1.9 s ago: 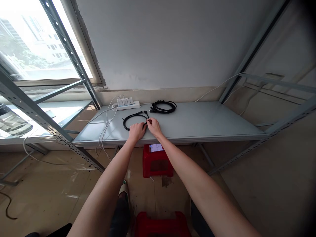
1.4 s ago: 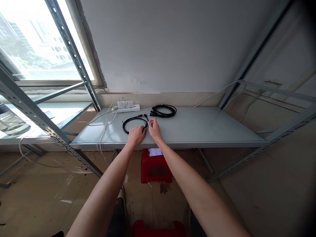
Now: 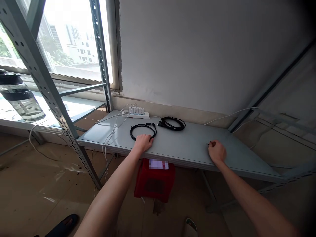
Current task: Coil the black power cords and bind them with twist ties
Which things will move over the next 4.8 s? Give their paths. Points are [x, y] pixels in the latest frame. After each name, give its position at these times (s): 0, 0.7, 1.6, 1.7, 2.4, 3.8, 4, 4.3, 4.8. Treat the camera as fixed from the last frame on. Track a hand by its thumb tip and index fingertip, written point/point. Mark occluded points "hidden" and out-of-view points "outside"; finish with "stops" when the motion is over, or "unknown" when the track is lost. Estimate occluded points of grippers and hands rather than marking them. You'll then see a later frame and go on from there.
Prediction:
coiled black power cord: [143, 132] [143, 131] [144, 132] [145, 132] [142, 134] [147, 135] [150, 134] [150, 133] [149, 130]
left hand: [153, 138]/[150, 141] [152, 139]/[149, 141] [150, 142]/[151, 137] [148, 143]/[151, 136] [137, 142]/[137, 140] [162, 134]/[158, 133] [152, 131]/[152, 128] [153, 142]/[154, 136] [155, 139]/[155, 134]
right hand: [211, 145]/[210, 144] [208, 150]/[215, 145] [207, 149]/[213, 146] [207, 149]/[213, 146] [206, 148]/[211, 147] [207, 149]/[211, 148] [207, 149]/[211, 148] [207, 149]/[211, 147] [182, 147]/[180, 143]

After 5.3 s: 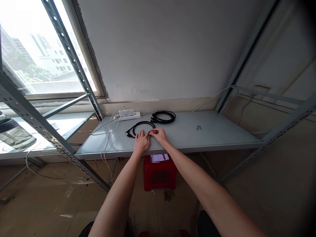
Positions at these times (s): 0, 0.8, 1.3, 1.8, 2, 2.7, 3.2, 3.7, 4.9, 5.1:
black twist tie: [150, 133] [151, 133] [152, 133] [151, 133] [151, 134] [150, 134] [151, 134] [152, 134] [204, 128] [204, 130]
right hand: [150, 133]/[151, 132] [151, 133]/[150, 134] [154, 133]/[151, 135] [151, 133]/[152, 135] [153, 133]/[151, 135] [150, 134]/[152, 133] [151, 133]/[154, 134] [153, 133]/[152, 135] [206, 125]/[207, 124] [212, 135]/[214, 132]

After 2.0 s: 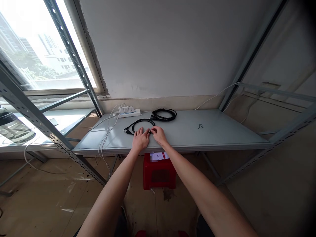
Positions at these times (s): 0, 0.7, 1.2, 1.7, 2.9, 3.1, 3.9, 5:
coiled black power cord: [143, 127] [143, 127] [143, 127] [143, 127] [143, 128] [142, 128] [135, 126] [134, 127]
black twist tie: [150, 131] [149, 131] [150, 131] [151, 131] [205, 126] stops
left hand: [148, 134]/[148, 129] [148, 133]/[148, 129] [149, 133]/[148, 129] [148, 133]/[149, 129] [148, 134]/[148, 129] [148, 134]/[148, 129] [141, 130]/[143, 128] [168, 115]/[166, 117]
right hand: [152, 131]/[150, 132] [149, 132]/[151, 130] [150, 131]/[153, 132] [152, 131]/[151, 133] [208, 123]/[208, 122] [214, 134]/[216, 131] [210, 133]/[211, 130] [209, 132]/[210, 130]

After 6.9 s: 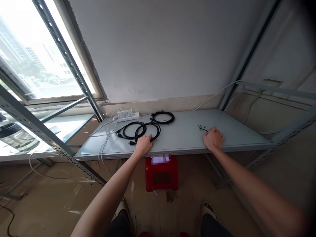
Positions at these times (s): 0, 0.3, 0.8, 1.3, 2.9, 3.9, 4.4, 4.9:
coiled black power cord: [148, 132] [148, 132] [148, 133] [147, 133] [145, 132] [147, 133] [162, 143] [153, 136]
left hand: [152, 140]/[151, 139] [152, 140]/[151, 139] [155, 138]/[151, 141] [154, 139]/[151, 140] [155, 137]/[151, 141] [159, 139]/[150, 145] [161, 155]/[154, 152] [138, 135]/[148, 128]
right hand: [209, 133]/[211, 131] [210, 133]/[212, 130] [160, 134]/[162, 139] [152, 135]/[158, 143] unknown

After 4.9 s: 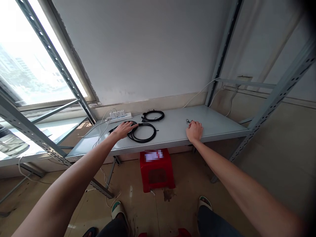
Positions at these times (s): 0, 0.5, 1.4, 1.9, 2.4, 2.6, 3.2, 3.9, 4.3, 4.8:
coiled black power cord: [143, 133] [146, 133] [159, 129] [154, 130] [150, 129] [149, 129] stops
black twist tie: [157, 130] [159, 131] [176, 129] hidden hidden hidden [158, 131] stops
left hand: [129, 132]/[138, 126] [156, 138]/[154, 138] [168, 134]/[162, 134] [156, 140]/[153, 141] [151, 136]/[149, 139] stops
right hand: [191, 127]/[189, 126] [191, 128]/[188, 128] [191, 128]/[188, 128] [191, 128]/[188, 129] [183, 128]/[181, 126] [169, 128]/[169, 131] [155, 132]/[159, 135] stops

